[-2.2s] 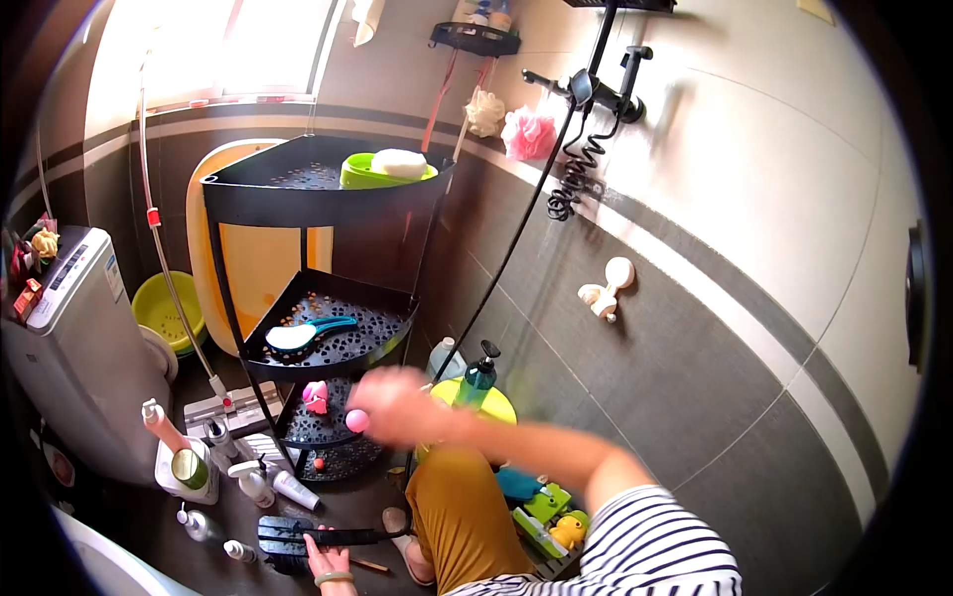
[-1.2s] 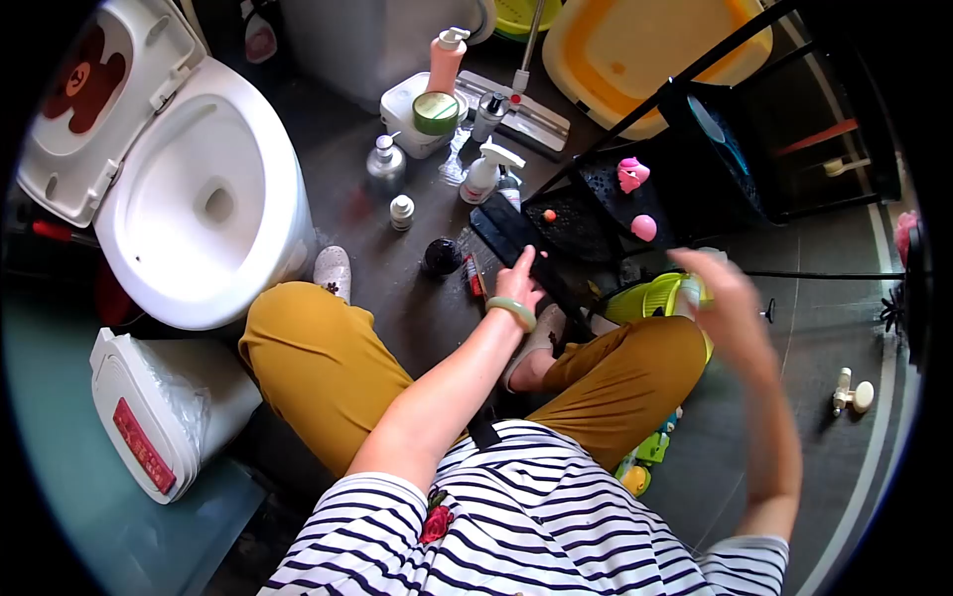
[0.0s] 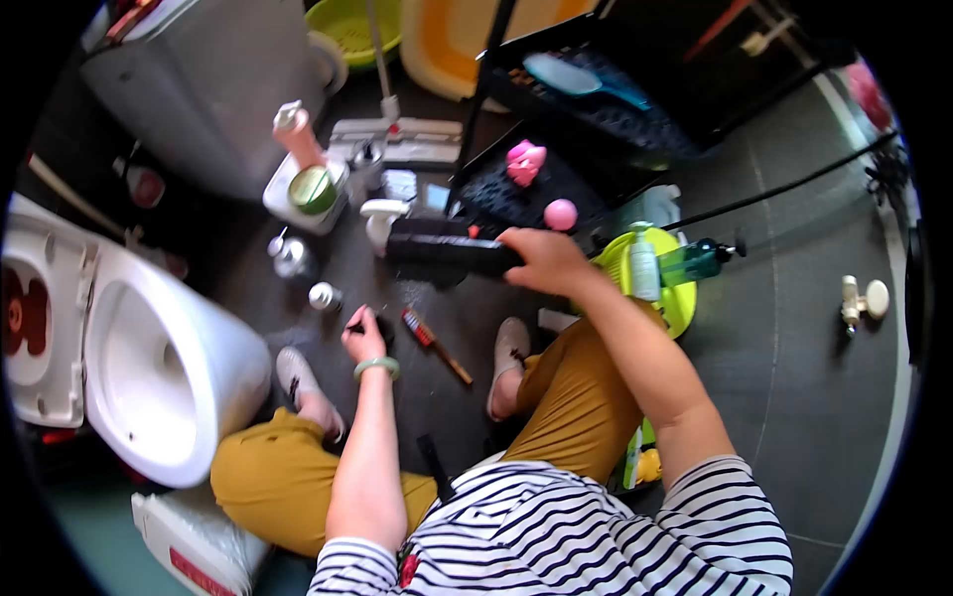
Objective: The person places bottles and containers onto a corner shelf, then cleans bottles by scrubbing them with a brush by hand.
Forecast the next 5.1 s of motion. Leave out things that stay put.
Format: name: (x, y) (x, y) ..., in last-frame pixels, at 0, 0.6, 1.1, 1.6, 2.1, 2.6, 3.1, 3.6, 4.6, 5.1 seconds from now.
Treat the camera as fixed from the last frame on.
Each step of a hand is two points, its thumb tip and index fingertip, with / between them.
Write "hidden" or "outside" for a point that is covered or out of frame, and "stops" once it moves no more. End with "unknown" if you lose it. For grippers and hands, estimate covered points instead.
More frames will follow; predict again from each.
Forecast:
black handheld shower head: (451, 250) (463, 259) (469, 266) (480, 302) (455, 302) (432, 299) stops
black pump bottle: (374, 331) (369, 329) (364, 318) (370, 305) (383, 307) (383, 338) (503, 327) (728, 120) (696, 113) (718, 89)
left hand: (355, 285)/(340, 279) (297, 320)/(310, 308) (291, 322)/(312, 308) (299, 319)/(325, 305) (310, 314)/(332, 303) (342, 284)/(348, 275) (409, 305)/(384, 249) (375, 282)/(376, 257) (373, 280)/(375, 261) (367, 284)/(370, 273)
right hand: (501, 249)/(492, 220) (505, 249)/(498, 228) (512, 257)/(505, 235) (504, 278)/(500, 269) (480, 270)/(477, 265) (397, 337)/(373, 276) (483, 315)/(523, 234) (717, 70)/(775, 66) (692, 57)/(743, 43) (736, 60)/(754, 60)

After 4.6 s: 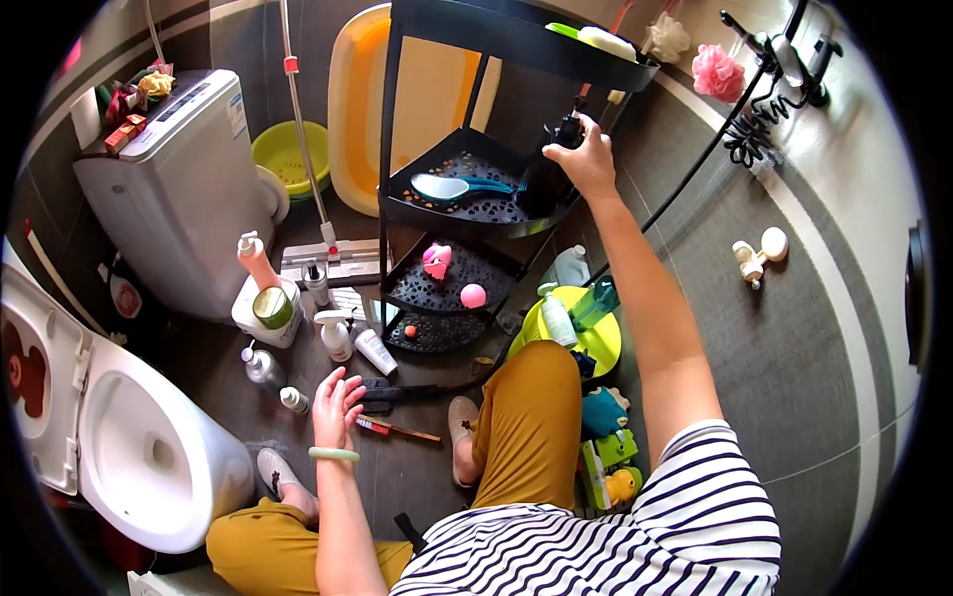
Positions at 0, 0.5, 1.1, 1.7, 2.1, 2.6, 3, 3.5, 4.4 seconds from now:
black pump bottle: (551, 167) (562, 145) stops
teal and white scrub brush: (454, 186) (454, 186) (456, 181) (519, 174) (433, 354) (436, 336) (437, 333) (419, 325) (419, 325)
white bottle with black pump: (372, 349) (372, 349) (372, 349) (372, 349) (372, 349) (372, 349) (372, 349) (372, 349) (369, 326)
left hand: (328, 357)/(328, 346) (326, 369)/(327, 361) (327, 372)/(328, 366) (330, 373)/(331, 369) (334, 375)/(335, 370) (331, 382)/(334, 378) (333, 389)/(337, 385) (336, 394)/(339, 390) unknown
right hand: (533, 125)/(573, 93) (570, 110)/(590, 101) (481, 166)/(466, 145) (550, 191)/(549, 183) (443, 336)/(451, 329) (431, 319)/(431, 325) (422, 326)/(419, 334) (384, 373)/(385, 373) (356, 341)/(374, 327)

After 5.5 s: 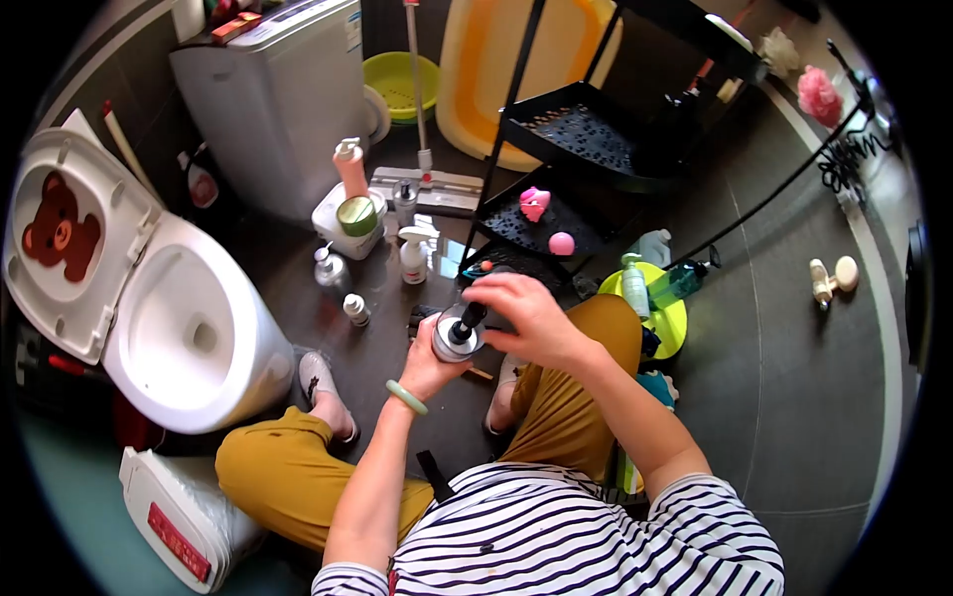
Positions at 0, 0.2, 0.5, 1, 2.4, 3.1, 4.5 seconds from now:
white bottle with black pump: (457, 335) (464, 343) (468, 337) (518, 288) (543, 257) hidden (542, 254)
white trigger spray bottle: (414, 256) (414, 256) (414, 256) (414, 256) (414, 256) (413, 244) (380, 349)
left hand: (458, 340)/(432, 291) (461, 351)/(441, 299) (466, 354)/(449, 306) (424, 337)/(418, 327) (427, 333)/(424, 326) (420, 333)/(418, 330) (419, 339)/(417, 338)
right hand: (483, 308)/(464, 270) (479, 315)/(470, 295) (473, 313)/(472, 295) (529, 260)/(542, 263) (552, 225)/(561, 220) (401, 209)/(402, 194) (354, 306)/(347, 297)

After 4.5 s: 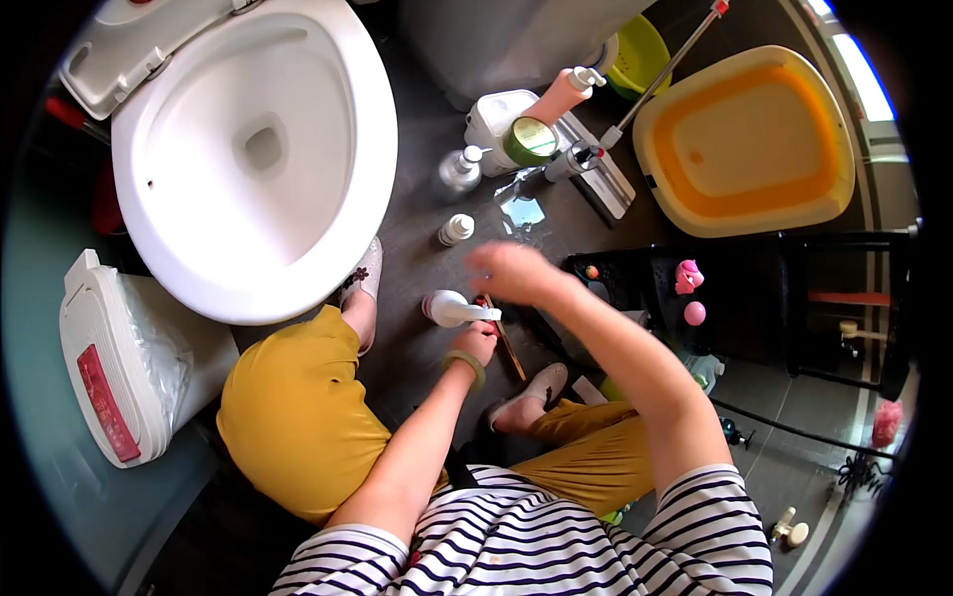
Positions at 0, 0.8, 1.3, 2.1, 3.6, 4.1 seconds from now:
black handheld shower head: (515, 303) (515, 303) (515, 303) (526, 295) (543, 282) (548, 270)
silver pump bottle: (459, 171) (504, 211) (500, 243) (494, 234) stops
left hand: (481, 314)/(478, 309) (540, 344)/(537, 333) (527, 346)/(524, 337) (526, 343)/(523, 334) (533, 250)/(515, 254) (537, 240)/(519, 238)
right hand: (466, 260)/(460, 240) (513, 187)/(512, 177) (509, 217)/(517, 207) (531, 307)/(543, 292) (860, 424)/(856, 423) (854, 412)/(851, 411)

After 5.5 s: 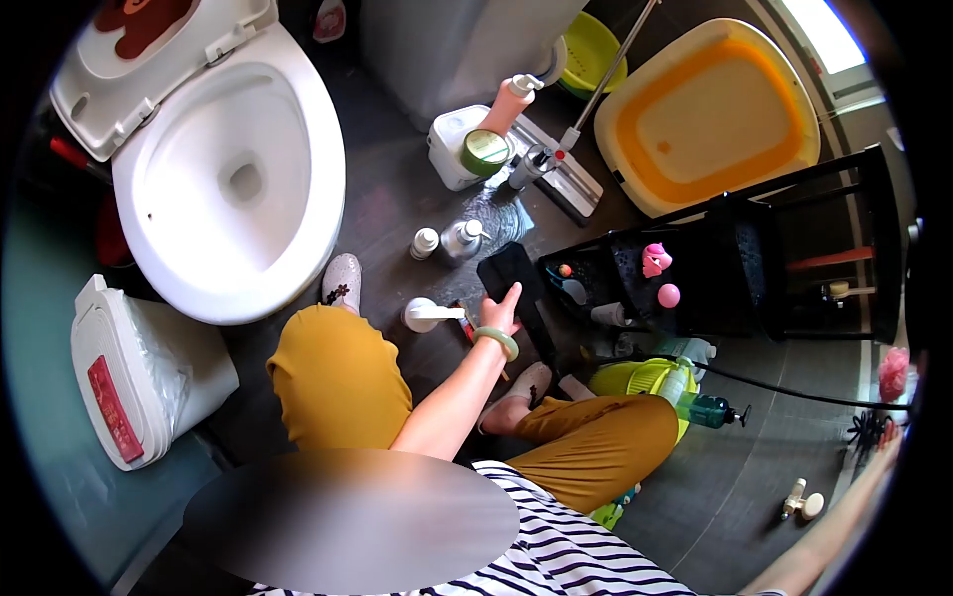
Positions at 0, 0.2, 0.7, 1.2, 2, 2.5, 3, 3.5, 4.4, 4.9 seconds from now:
black handheld shower head: (515, 283) (510, 290) (512, 303) (524, 314) (497, 317) (493, 315) (488, 311) (504, 311) (512, 308) (508, 303)
silver pump bottle: (462, 240) (462, 240) (462, 240) (458, 238) hidden (907, 275) (878, 205) (888, 201) (902, 213) (902, 213)
left hand: (506, 261)/(496, 262) (504, 264)/(486, 265) (507, 279)/(493, 282) (521, 294)/(513, 300) (505, 279)/(484, 284) (498, 275)/(481, 281) (493, 275)/(478, 280) (504, 278)/(488, 287) (503, 276)/(489, 283) (501, 275)/(494, 282)
right hand: (821, 351)/(822, 347) (787, 346)/(787, 339) (500, 223)/(497, 205) (460, 218)/(462, 204) unknown

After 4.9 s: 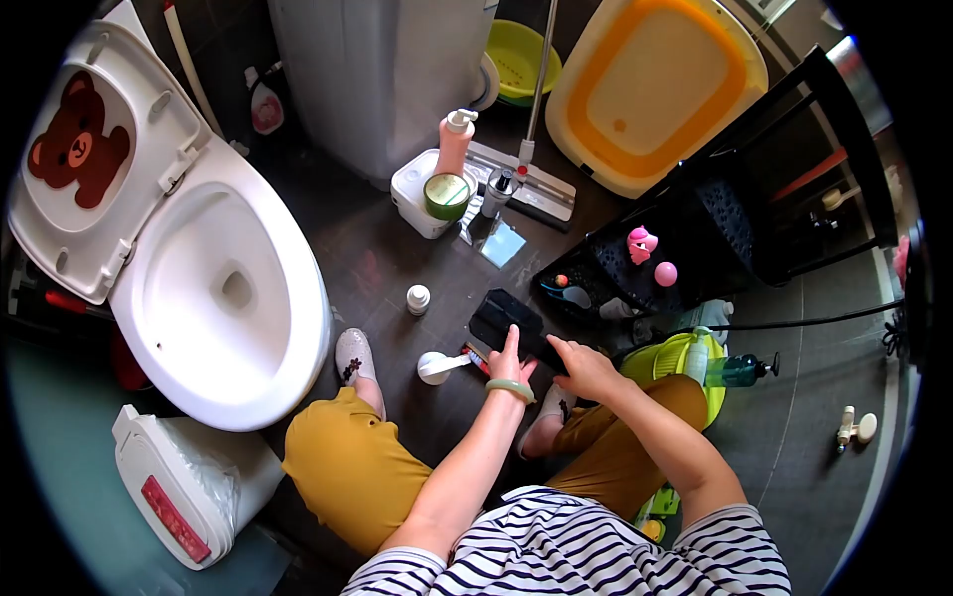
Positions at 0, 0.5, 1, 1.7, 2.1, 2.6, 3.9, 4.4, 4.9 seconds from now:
black handheld shower head: (514, 328) (504, 325) (518, 326) (487, 323) (478, 333) (471, 332) (481, 330) stops
round green jar: (447, 197) (447, 197) (443, 186) (553, 230) hidden (872, 124) (857, 155) (846, 146) (846, 146)
left hand: (499, 303)/(496, 310) (489, 302)/(486, 309) (502, 308)/(494, 316) (473, 290)/(474, 293) (474, 290)/(476, 296) (467, 290)/(470, 294) (478, 288)/(478, 296) stops
right hand: (547, 358)/(542, 315) (531, 335)/(528, 303) (425, 189)/(446, 146) (580, 211)/(540, 197) unknown

